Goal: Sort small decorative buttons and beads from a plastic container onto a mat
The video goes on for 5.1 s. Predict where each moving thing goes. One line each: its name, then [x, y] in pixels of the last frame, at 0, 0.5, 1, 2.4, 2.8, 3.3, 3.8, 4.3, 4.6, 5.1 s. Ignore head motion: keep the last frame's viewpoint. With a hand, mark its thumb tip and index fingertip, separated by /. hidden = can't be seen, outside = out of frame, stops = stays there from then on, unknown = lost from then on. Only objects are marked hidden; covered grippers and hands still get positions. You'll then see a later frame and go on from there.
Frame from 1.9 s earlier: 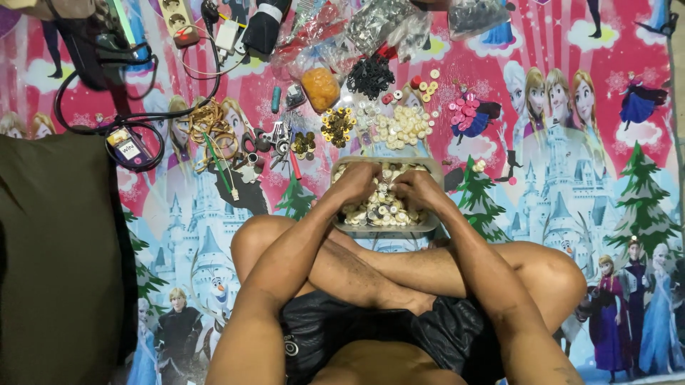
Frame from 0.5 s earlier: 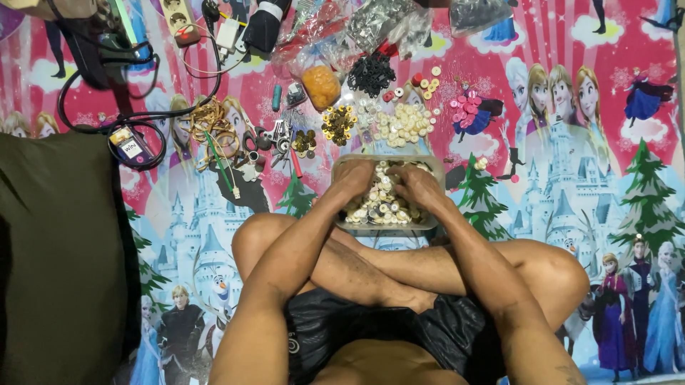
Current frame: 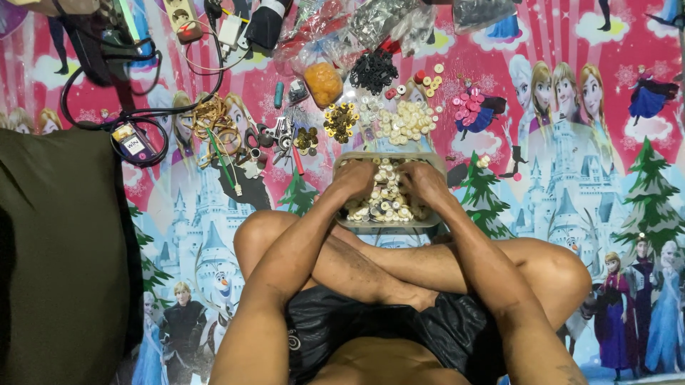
yellowish button: hidden hidden [399, 168] [420, 142] [433, 89] hidden hidden hidden hidden hidden
left hand: [369, 185]/[372, 184] [373, 175]/[373, 176] [391, 173]/[392, 173] [389, 162]/[393, 167] [394, 155]/[400, 154] [393, 158]/[396, 161] [378, 176]/[378, 178] [376, 196]/[380, 194] [383, 211]/[392, 193] [391, 181]/[398, 184]
right hand: [401, 178]/[397, 169] [402, 178]/[398, 170] [400, 170]/[397, 165] [416, 149]/[417, 142] [433, 89]/[436, 84] [450, 91]/[451, 84] [418, 187]/[412, 179] [404, 194]/[401, 192] [402, 202]/[404, 203] [404, 182]/[404, 179]

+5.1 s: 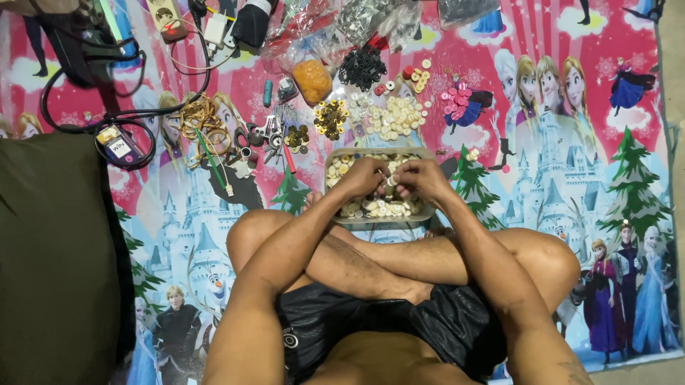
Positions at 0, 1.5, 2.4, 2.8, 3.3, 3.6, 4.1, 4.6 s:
translucent white button: [390, 180] [393, 170] [396, 171] [394, 166] [394, 163] [398, 153] [383, 145] [390, 141]
left hand: [383, 178]/[390, 181] [388, 173]/[391, 166] [388, 168]/[392, 162] [389, 163]/[391, 156] [387, 163]/[393, 161] [385, 156]/[388, 154] [379, 140]/[380, 140] [370, 133]/[382, 139]
right hand: [396, 178]/[396, 176] [399, 171]/[398, 165] [398, 170]/[396, 172] [400, 167]/[401, 167] [399, 162]/[400, 163] [404, 153]/[404, 154] [386, 144]/[389, 144] [398, 139]/[396, 140]

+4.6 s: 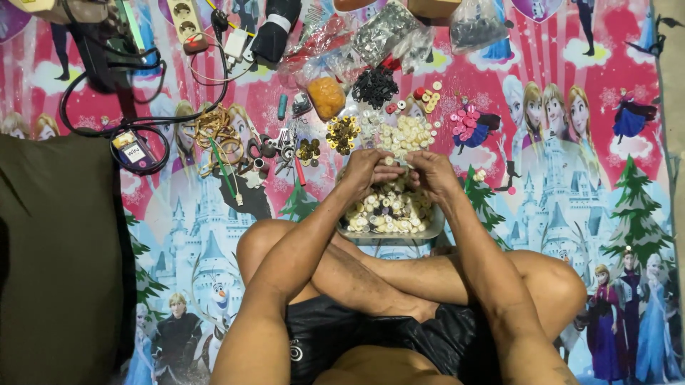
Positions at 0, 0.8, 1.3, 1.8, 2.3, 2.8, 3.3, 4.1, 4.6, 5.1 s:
translucent white button: [401, 158] [383, 119] hidden hidden hidden hidden hidden hidden hidden hidden
cream button: [389, 160] [381, 153] [393, 157] [398, 157] [417, 146] hidden hidden hidden hidden hidden
left hand: [382, 150]/[393, 156] [378, 150]/[380, 146] [389, 158]/[386, 154] [396, 154]/[397, 157] [376, 143]/[382, 144] [381, 147]/[386, 150] [383, 152]/[389, 153] [396, 179]/[405, 178] stops
right hand: [409, 157]/[407, 158] [382, 121]/[385, 120] [405, 154]/[400, 149] [398, 162]/[398, 156] [418, 148]/[416, 142] [434, 146]/[426, 139] [416, 190]/[417, 183] [414, 180]/[410, 175] stops

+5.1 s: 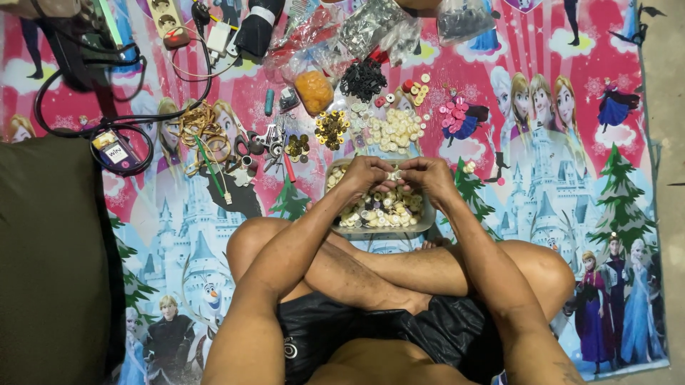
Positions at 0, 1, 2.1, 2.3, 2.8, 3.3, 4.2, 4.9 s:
round white button: [395, 174] [396, 172] [398, 165] [398, 163] [378, 118] hidden hidden hidden
small cream buttons: hidden hidden hidden [379, 170] [369, 159] [367, 156] [380, 165] [379, 168]
left hand: [388, 175]/[392, 169] [390, 176]/[394, 170] [383, 168]/[396, 165] [383, 157]/[396, 161] [368, 143]/[383, 146] [361, 141]/[376, 141] [368, 140]/[387, 139] [369, 140]/[384, 137]
right hand: [399, 174]/[401, 167] [400, 172]/[402, 166] [400, 164]/[402, 160] [401, 161]/[403, 159] [377, 118]/[377, 116] [381, 123]/[381, 116] [385, 162]/[388, 156] [374, 173]/[376, 163]

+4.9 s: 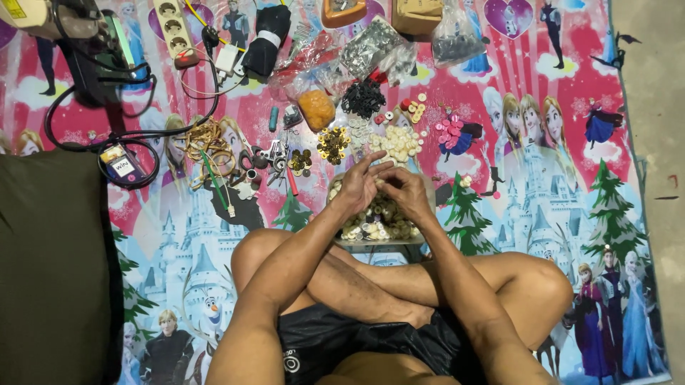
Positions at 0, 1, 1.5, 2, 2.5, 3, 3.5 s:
small cream buttons: [380, 182] [411, 139] hidden hidden hidden hidden hidden
left hand: [370, 155]/[384, 152] [385, 190]/[386, 193] [387, 221]/[398, 206] [377, 204]/[382, 203] [377, 202]/[381, 200] [378, 199]/[382, 197] [390, 185]/[390, 194]
right hand: [375, 186]/[377, 176] [413, 145]/[410, 136] [414, 200]/[412, 195] [402, 211]/[402, 202] [415, 205]/[411, 196] [407, 222]/[402, 212] [406, 207]/[405, 196]

